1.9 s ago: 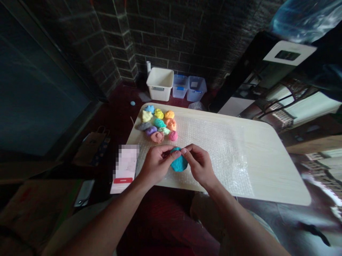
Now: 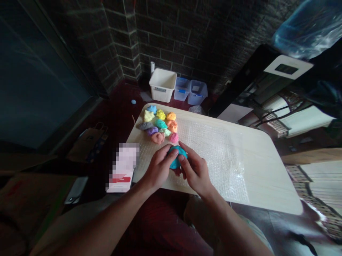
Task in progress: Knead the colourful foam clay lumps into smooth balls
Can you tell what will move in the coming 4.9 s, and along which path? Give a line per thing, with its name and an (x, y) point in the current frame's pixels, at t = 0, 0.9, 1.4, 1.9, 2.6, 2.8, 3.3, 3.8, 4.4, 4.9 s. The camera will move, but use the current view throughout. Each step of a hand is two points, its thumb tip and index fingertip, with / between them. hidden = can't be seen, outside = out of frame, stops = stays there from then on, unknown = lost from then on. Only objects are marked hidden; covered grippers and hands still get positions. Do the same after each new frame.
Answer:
teal foam clay lump: (177, 156) (180, 159) (178, 161) (177, 165) (182, 161) (179, 162) (183, 161) (180, 158) stops
left hand: (181, 150)/(179, 157) (180, 150)/(182, 146) (180, 149)/(181, 151) (180, 150)/(179, 154) (183, 151)/(184, 148) (183, 151)/(183, 150) (184, 153)/(179, 145) (185, 155)/(186, 157) (184, 152)/(185, 155) (182, 150)/(181, 156)
right hand: (181, 159)/(178, 143) (185, 157)/(183, 142) (181, 160)/(180, 145) (179, 162)/(175, 149) (187, 154)/(184, 144) (184, 157)/(180, 146) (186, 154)/(183, 148) (185, 155)/(181, 148) (182, 159)/(182, 145) (180, 160)/(180, 147)

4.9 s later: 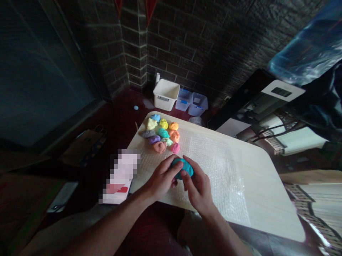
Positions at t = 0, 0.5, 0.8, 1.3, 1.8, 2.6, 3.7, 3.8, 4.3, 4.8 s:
teal foam clay lump: (183, 169) (184, 169) (185, 170) (185, 177) (186, 175) (185, 176) (188, 177) (190, 171) (186, 173) (183, 172)
left hand: (185, 162)/(183, 167) (186, 164)/(183, 169) (187, 165)/(184, 171) (189, 171)/(185, 176) (188, 169)/(185, 175) (187, 169)/(187, 167) (190, 172)/(186, 178) (190, 171)/(189, 170) (184, 168)/(186, 169) (183, 167)/(184, 168)
right hand: (182, 172)/(182, 158) (185, 171)/(184, 160) (183, 173)/(183, 160) (188, 172)/(182, 168) (190, 171)/(187, 158) (188, 168)/(182, 167) (192, 164)/(189, 165) (194, 162)/(192, 161) (188, 167)/(187, 169) (186, 169)/(185, 169)

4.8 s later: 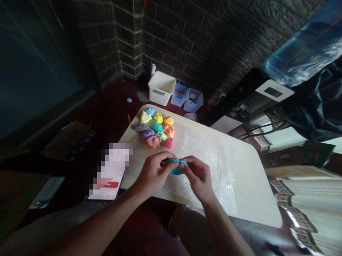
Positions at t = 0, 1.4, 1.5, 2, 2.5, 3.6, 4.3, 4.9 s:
left hand: (178, 162)/(179, 163) (181, 165)/(181, 157) (181, 164)/(181, 160) (179, 159)/(178, 161) (179, 161)/(181, 159) (181, 162)/(180, 164) (184, 162)/(182, 160) (185, 172)/(181, 171)
right hand: (180, 164)/(179, 164) (186, 161)/(182, 158) (183, 163)/(180, 159) (181, 166)/(177, 163) (180, 164)/(177, 160) (182, 163)/(179, 163) (186, 159)/(183, 160) (191, 157)/(187, 161)

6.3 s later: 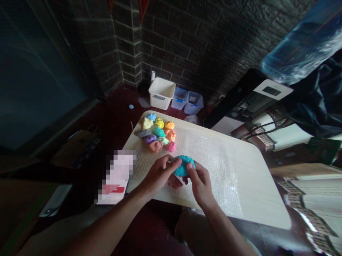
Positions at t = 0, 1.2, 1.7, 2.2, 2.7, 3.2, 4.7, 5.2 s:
teal foam clay lump: (184, 166) (172, 169) (177, 191) (172, 189) (167, 187) (163, 185) (187, 172) (184, 173)
left hand: (183, 159)/(180, 167) (166, 150)/(180, 161) (176, 162)/(195, 179) (172, 159)/(190, 172) (161, 160)/(180, 172) (159, 148)/(176, 167) (191, 182)/(189, 176) (180, 170)/(175, 180)
right hand: (187, 164)/(183, 175) (174, 177)/(176, 173) (178, 171)/(169, 168) unknown

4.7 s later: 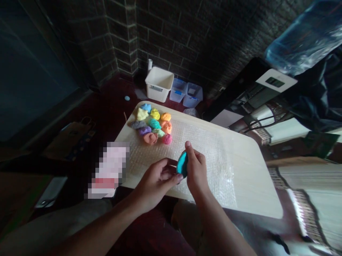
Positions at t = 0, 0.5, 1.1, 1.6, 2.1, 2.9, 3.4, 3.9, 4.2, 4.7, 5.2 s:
teal foam clay lump: (182, 164) (178, 166) (172, 159) (169, 158) (173, 158) (173, 160) (173, 155) (170, 158) (170, 164) (170, 163) (171, 171)
left hand: (186, 175)/(183, 169) (173, 163)/(168, 173) (175, 162)/(169, 154) (170, 158)/(168, 155) (167, 159)/(171, 148) (162, 160)/(168, 159) (168, 156)/(164, 154) (169, 159)/(169, 152) (169, 159)/(170, 155) (168, 158)/(169, 152) (168, 159)/(169, 165)
right hand: (187, 141)/(188, 162) (184, 156)/(180, 162) (180, 156)/(180, 151) (165, 168)/(167, 156) (171, 164)/(170, 162) (168, 167)/(166, 166) (169, 166)/(169, 155) (168, 163)/(169, 163) (169, 164)/(168, 173) (172, 160)/(172, 153) (173, 162)/(168, 161)

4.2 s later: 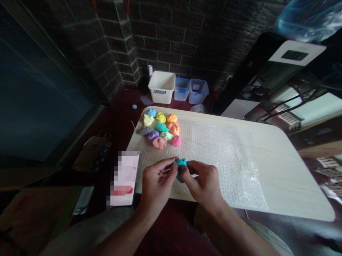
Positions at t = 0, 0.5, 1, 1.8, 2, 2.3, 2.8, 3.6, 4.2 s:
teal foam clay lump: (181, 168) (181, 166) (183, 175) (177, 157) (177, 157) (181, 160) (177, 158) (178, 159) (179, 160)
left hand: (180, 163)/(180, 159) (178, 162)/(178, 155) (178, 163)/(181, 168) (178, 158)/(176, 151) (179, 159)/(175, 149) (182, 163)/(178, 151) (183, 162)/(184, 155) stops
right hand: (180, 167)/(181, 178) (183, 164)/(182, 156) (184, 165)/(179, 165) (181, 163)/(180, 158) (180, 165)/(178, 162) (181, 168)/(181, 174) (182, 164)/(180, 169) (180, 166)/(178, 165) (182, 163)/(178, 166)

